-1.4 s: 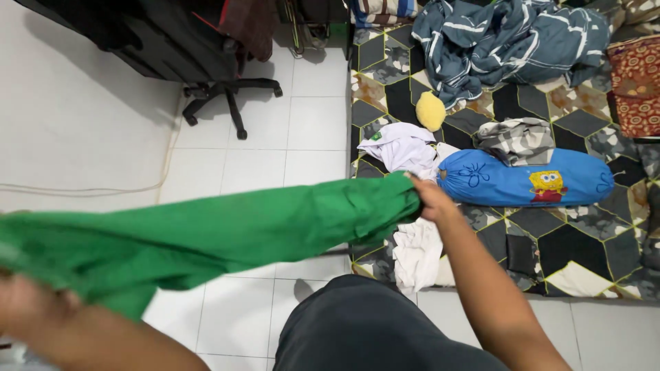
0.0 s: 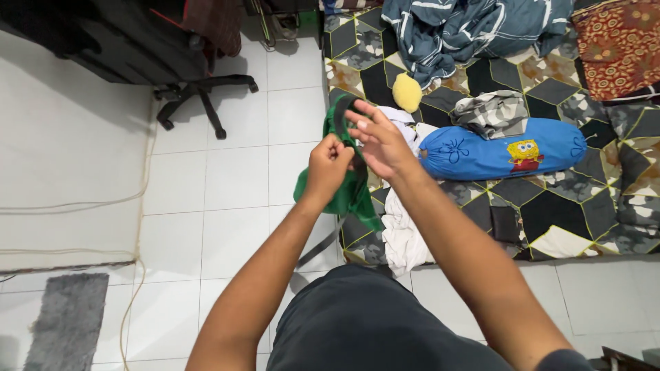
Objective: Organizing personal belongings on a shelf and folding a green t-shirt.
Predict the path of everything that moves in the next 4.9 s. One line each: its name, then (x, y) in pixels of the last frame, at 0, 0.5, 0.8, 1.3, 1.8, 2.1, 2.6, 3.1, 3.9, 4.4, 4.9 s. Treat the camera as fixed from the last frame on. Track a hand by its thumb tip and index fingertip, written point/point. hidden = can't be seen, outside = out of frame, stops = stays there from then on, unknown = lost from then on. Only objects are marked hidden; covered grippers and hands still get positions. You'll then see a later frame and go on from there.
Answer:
green garment with black belt: (338, 185) (344, 181) (335, 151) (400, 149) (496, 148) (495, 156) (454, 156) (414, 154) (458, 176) (546, 227) (477, 228)
left hand: (352, 148)/(341, 154) (335, 143)/(324, 148) (375, 127)/(365, 132) (310, 207)/(320, 211) (371, 162)/(384, 159) (409, 158)/(412, 165) (406, 145)/(423, 154) (401, 143)/(410, 151) (326, 92)/(323, 87) (362, 127)/(365, 119) (461, 209)/(480, 212)
right hand: (361, 124)/(356, 104) (348, 187)/(348, 160) (358, 167)/(362, 155) (456, 111)/(445, 88) (633, 117)/(614, 91) (576, 118)/(574, 107) (513, 107)/(510, 99) (463, 126)/(463, 116) (659, 250)/(659, 253) (606, 200)/(608, 203) (547, 234)/(550, 215)

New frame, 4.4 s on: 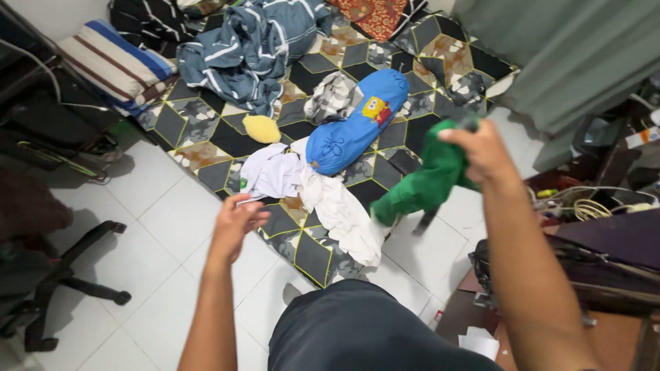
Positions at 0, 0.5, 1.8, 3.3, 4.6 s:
green garment with black belt: (433, 175) (397, 214) (417, 194) (404, 163) (315, 232)
left hand: (252, 205)/(249, 195) (376, 207)/(389, 197) (390, 218)/(396, 207) (382, 191)/(386, 183) (320, 263)/(322, 254)
right hand: (448, 134)/(450, 132) (439, 188)/(429, 173) (442, 163)/(445, 157) (435, 147)/(431, 133) (326, 270)/(329, 236)

